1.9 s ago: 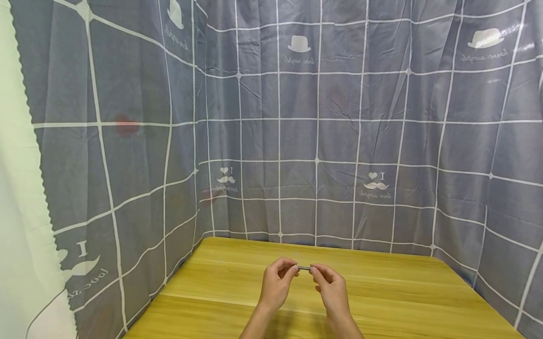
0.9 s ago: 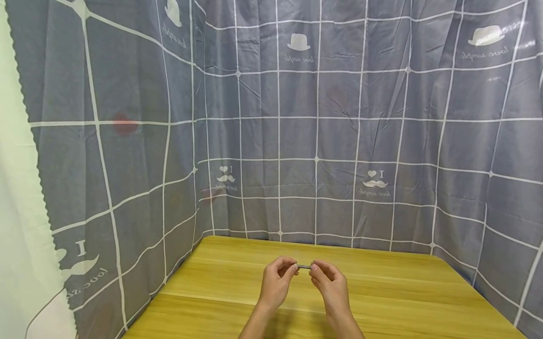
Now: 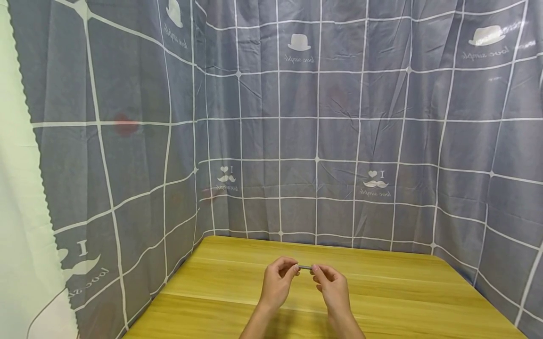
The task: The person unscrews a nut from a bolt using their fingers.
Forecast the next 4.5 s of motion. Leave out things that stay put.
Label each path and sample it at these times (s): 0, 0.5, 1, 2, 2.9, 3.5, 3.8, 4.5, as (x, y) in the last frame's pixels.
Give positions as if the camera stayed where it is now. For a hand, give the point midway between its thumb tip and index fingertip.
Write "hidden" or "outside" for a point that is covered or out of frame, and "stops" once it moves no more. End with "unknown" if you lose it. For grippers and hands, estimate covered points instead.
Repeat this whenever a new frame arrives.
metal bolt: (305, 267) (304, 267) (304, 267) (305, 269) (304, 269) (299, 271) (286, 278) (279, 291)
small metal nut: (312, 267) (312, 268) (314, 268) (312, 269) (311, 269) (320, 272) (334, 277) (348, 297)
left hand: (295, 266) (295, 266) (296, 266) (297, 267) (297, 267) (292, 270) (280, 277) (273, 290)
right hand: (310, 266) (309, 267) (310, 266) (308, 267) (309, 267) (315, 271) (330, 278) (342, 300)

